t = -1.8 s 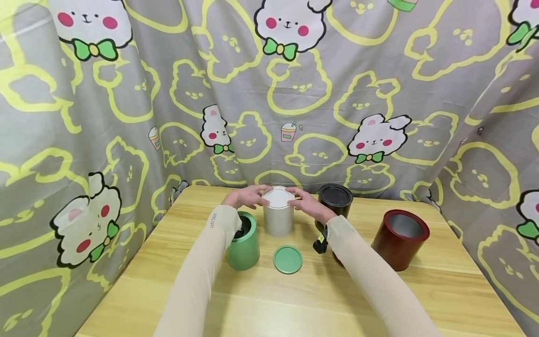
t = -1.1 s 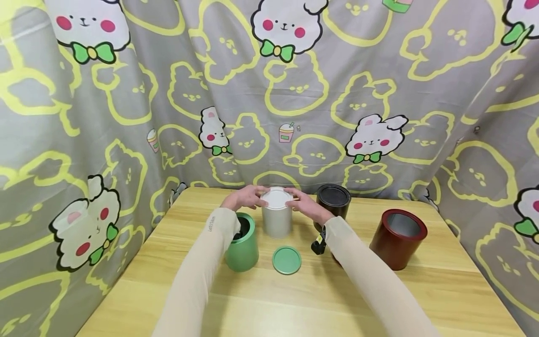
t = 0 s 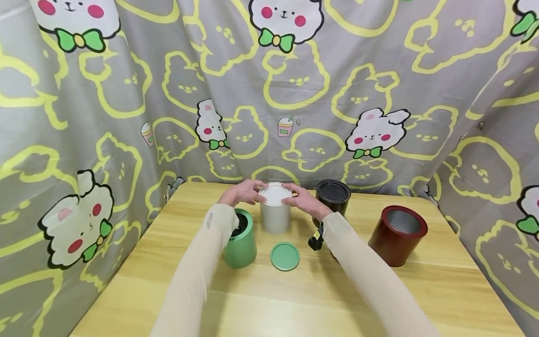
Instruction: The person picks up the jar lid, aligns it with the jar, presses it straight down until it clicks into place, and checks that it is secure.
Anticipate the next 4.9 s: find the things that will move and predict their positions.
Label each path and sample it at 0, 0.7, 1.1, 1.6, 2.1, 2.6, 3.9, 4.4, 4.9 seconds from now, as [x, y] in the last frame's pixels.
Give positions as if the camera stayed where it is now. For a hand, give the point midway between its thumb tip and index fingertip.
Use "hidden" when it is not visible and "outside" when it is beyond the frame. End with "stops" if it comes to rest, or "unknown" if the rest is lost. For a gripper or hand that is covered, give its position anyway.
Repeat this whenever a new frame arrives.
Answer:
left hand: [268, 195] [268, 195] [268, 195] [271, 188] [281, 188] [290, 214] [285, 258] stops
right hand: [281, 193] [282, 192] [281, 193] [283, 190] [291, 192] [295, 212] [301, 252] stops

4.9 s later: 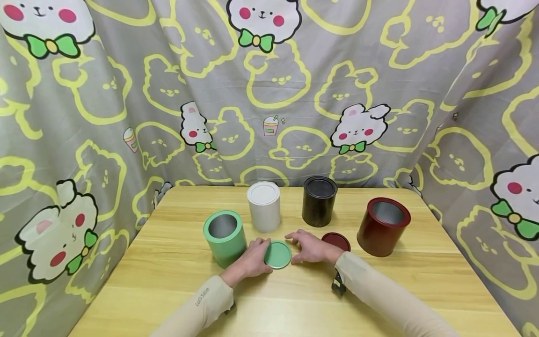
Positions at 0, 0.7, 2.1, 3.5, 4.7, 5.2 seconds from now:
green jar lid: [278, 255] [278, 255] [279, 255] [280, 234] [256, 220] [243, 219]
left hand: [272, 256] [273, 258] [272, 262] [272, 239] [246, 222] [233, 221]
right hand: [288, 251] [288, 254] [288, 255] [290, 236] [265, 223] [253, 221]

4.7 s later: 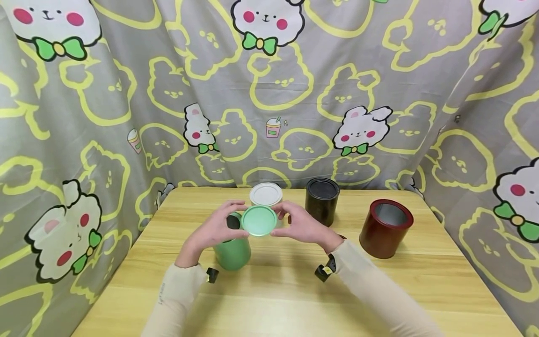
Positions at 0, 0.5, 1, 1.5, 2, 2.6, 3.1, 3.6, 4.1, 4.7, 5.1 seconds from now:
green jar lid: [259, 221] [246, 220] [238, 221] [233, 223] [230, 224] stops
left hand: [249, 223] [236, 221] [228, 221] [223, 223] [220, 225] stops
right hand: [269, 223] [256, 222] [248, 223] [242, 224] [239, 224] [237, 222] [237, 223] [235, 223] stops

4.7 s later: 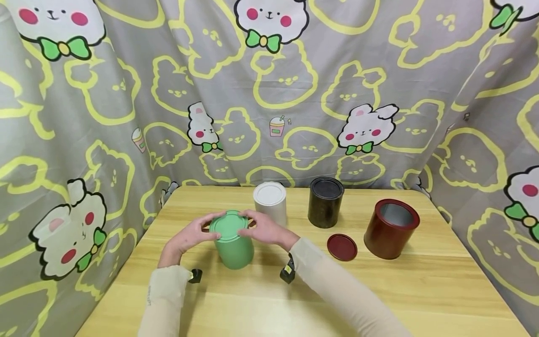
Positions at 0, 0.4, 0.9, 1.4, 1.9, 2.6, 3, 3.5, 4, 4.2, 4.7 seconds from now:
left hand: [223, 225] [222, 226] [222, 226] [223, 223] [241, 207] [290, 224] [307, 236] [318, 243] [326, 248] stops
right hand: [236, 224] [235, 224] [235, 224] [236, 222] [270, 217] [312, 221] [329, 226] [338, 236] [337, 242] [338, 245] [338, 247]

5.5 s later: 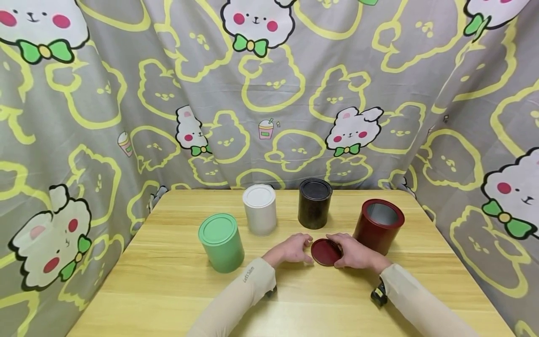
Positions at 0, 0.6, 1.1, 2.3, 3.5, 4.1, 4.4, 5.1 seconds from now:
dark red jar lid: [326, 252] [318, 254] [317, 254] [316, 253] [321, 240] [332, 223] [340, 219] [362, 213]
left hand: [314, 253] [311, 255] [308, 257] [309, 256] [317, 239] [327, 223] [334, 219] [356, 212]
right hand: [331, 252] [327, 254] [327, 256] [327, 256] [336, 241] [347, 225] [356, 220] [379, 216]

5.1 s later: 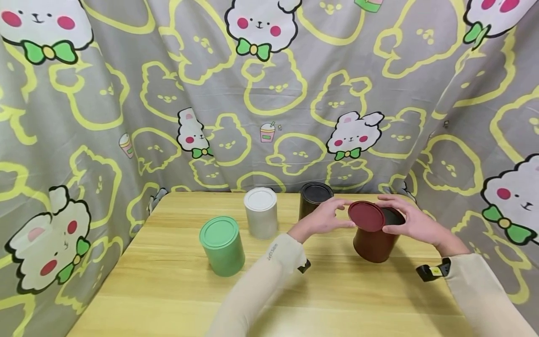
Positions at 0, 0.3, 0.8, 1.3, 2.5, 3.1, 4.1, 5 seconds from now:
dark red jar lid: [366, 216] [373, 216] [379, 217] [382, 219] stops
left hand: [358, 216] [364, 214] [371, 216] [376, 217] [376, 213] [378, 213] stops
right hand: [381, 220] [388, 219] [395, 219] [400, 220] [398, 218] stops

